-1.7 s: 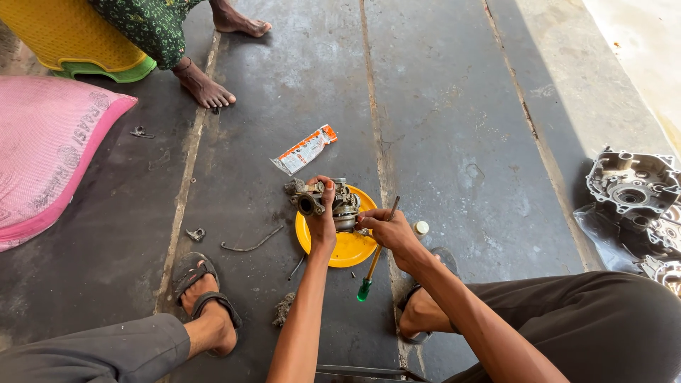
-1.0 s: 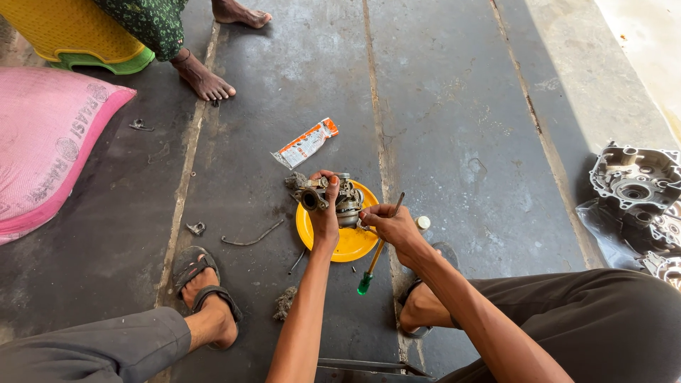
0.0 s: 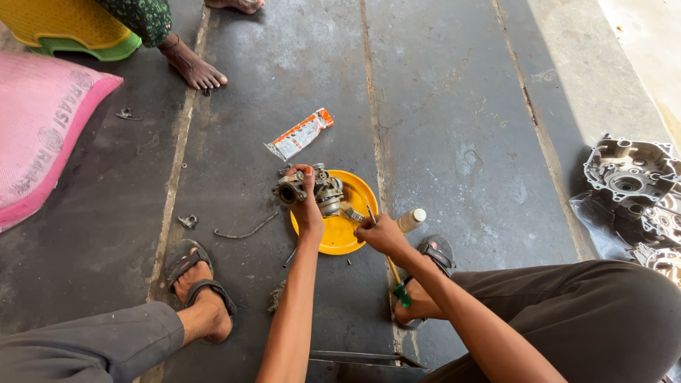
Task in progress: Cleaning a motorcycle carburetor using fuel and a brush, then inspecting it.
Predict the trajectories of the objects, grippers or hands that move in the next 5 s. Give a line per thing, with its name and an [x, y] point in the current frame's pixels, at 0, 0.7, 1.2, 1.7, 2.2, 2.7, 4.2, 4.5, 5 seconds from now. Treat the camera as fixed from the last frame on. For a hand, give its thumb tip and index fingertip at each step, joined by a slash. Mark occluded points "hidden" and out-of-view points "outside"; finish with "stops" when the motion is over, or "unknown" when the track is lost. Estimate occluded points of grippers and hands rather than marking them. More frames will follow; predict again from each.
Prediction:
metal carburetor body: [309, 190] [300, 211] [313, 215] [317, 229] [326, 228] [329, 222] [326, 201] stops
green-handled screwdriver: [388, 261] [370, 309] [366, 273] stops
round metal float bowl: [331, 202] [313, 216] [330, 226] [356, 236] [363, 240] [361, 234] [353, 252] [351, 247] [346, 239]
orange and white plastic packet: [300, 135] [300, 135] [300, 135] [300, 135] [300, 135] [300, 135] [300, 135] [302, 123] [276, 147]
white plastic carburetor float: hidden hidden hidden [323, 234] [334, 234] [334, 224] [331, 202] stops
left hand: [307, 172]/[309, 172] [293, 194]/[293, 200] [324, 200]/[307, 200] [310, 209]/[320, 222] [327, 213]/[324, 233] [327, 213]/[318, 233] [279, 192]/[271, 198] [285, 155]/[278, 165] [257, 179]/[251, 183]
right hand: [357, 229]/[357, 232] [368, 271]/[378, 272] [336, 228]/[335, 230] [371, 238]/[352, 229] [377, 241]/[360, 231] [373, 235]/[353, 226] [349, 260]/[356, 259] [353, 254]/[360, 258] [342, 249]/[349, 250]

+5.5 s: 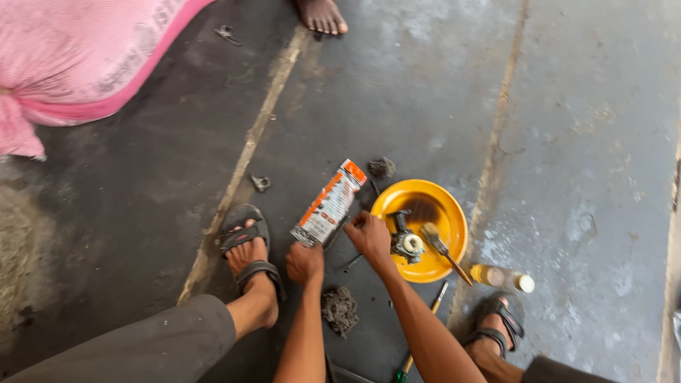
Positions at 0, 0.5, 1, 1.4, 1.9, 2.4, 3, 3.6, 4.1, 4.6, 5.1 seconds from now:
metal carburetor body: [406, 240] [406, 240] [406, 240] [406, 240] [406, 240] [406, 240] [406, 249] [421, 241] [533, 235] [585, 345] [564, 323]
round metal float bowl: [379, 238] [353, 183] [347, 197] stops
orange and white plastic packet: [330, 204] [330, 210] [338, 212] [327, 209] [332, 209] [326, 223] stops
white plastic carburetor float: [412, 245] [412, 245] [412, 245] [412, 245] [412, 245] [412, 245] [412, 245] [422, 245] [553, 251] [610, 363] [589, 337]
left hand: [316, 243]/[307, 247] [314, 245]/[308, 250] [316, 244]/[306, 253] [314, 238]/[301, 241] [312, 238]/[302, 242] [334, 235]/[323, 235] [410, 229]/[382, 228] [410, 223]/[394, 229] [483, 186]/[465, 176] [504, 246]/[484, 226] [492, 234]/[476, 228]
right hand: [347, 226]/[354, 225] [346, 180]/[357, 190] [378, 211]/[378, 207] [385, 305]/[393, 301] [352, 240]/[355, 238] [352, 304]/[359, 303] [404, 302]/[408, 305] [427, 269]/[429, 261] [550, 234]/[553, 222] [567, 306]/[589, 293] [538, 277]/[570, 264]

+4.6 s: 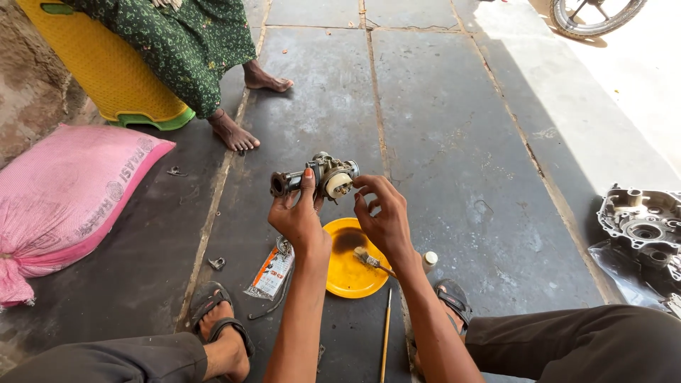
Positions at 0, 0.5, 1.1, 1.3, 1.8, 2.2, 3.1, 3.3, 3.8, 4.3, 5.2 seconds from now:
metal carburetor body: [318, 178] [318, 179] [314, 182] [313, 182] [306, 183] [314, 181] [300, 176] [280, 177] [191, 188] [179, 200] [197, 193]
white plastic carburetor float: [338, 185] [338, 185] [334, 187] [332, 188] [325, 186] [335, 190] [343, 211] [335, 219] [300, 259] [291, 262] [277, 266]
left hand: [308, 173]/[304, 173] [309, 175]/[307, 180] [307, 178]/[305, 183] [304, 178]/[303, 183] [298, 181]/[297, 187] [313, 184]/[304, 183] [304, 181]/[291, 175] [277, 181]/[270, 179] [189, 199]/[188, 204] [179, 213]/[180, 218] [183, 193]/[193, 201]
right hand: [359, 196]/[355, 180] [353, 195]/[360, 180] [346, 197]/[360, 181] [344, 199]/[359, 187] [341, 204]/[345, 198] [354, 197]/[342, 200] [359, 208]/[340, 208] [351, 217]/[336, 218] [310, 261]/[305, 259] [278, 278]/[275, 261] [311, 370]/[306, 356]

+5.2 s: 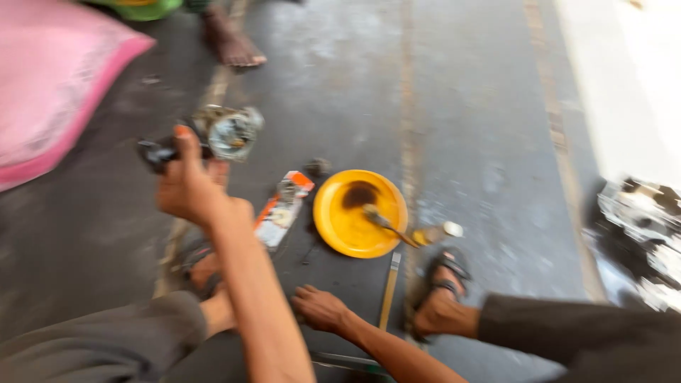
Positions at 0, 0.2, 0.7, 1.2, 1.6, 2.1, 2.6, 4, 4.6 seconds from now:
metal carburetor body: [208, 138] [271, 142] [415, 171] [382, 171] [382, 175] [373, 179] [373, 173] [339, 279] [357, 264]
green-handled screwdriver: [389, 295] [389, 295] [389, 295] [389, 295] [389, 295] [389, 295] [388, 306] [388, 291] [504, 181]
left hand: [182, 132]/[195, 143] [246, 123]/[245, 129] [379, 136]/[364, 137] [368, 147]/[344, 153] [370, 154]/[347, 155] [358, 147]/[341, 152] [359, 147]/[343, 153] [329, 261]/[314, 268] [365, 239]/[361, 242]
right hand: [307, 318]/[303, 306] [318, 317]/[306, 282] [394, 252]/[397, 250] [386, 261]/[388, 255] [309, 326]/[295, 317] [361, 266]/[367, 265] [390, 286]/[395, 285] [384, 249]/[382, 262] [519, 159]/[493, 161]

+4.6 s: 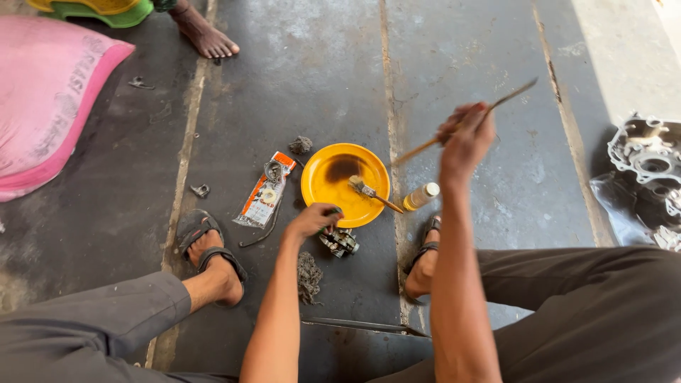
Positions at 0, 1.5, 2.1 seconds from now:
green-handled screwdriver: [452, 131] [402, 193] [387, 165]
left hand: [345, 213]/[343, 217] [340, 189]/[343, 177] [327, 199]/[296, 197]
right hand: [471, 108]/[448, 114] [349, 184]/[356, 186] [374, 146]/[374, 146]

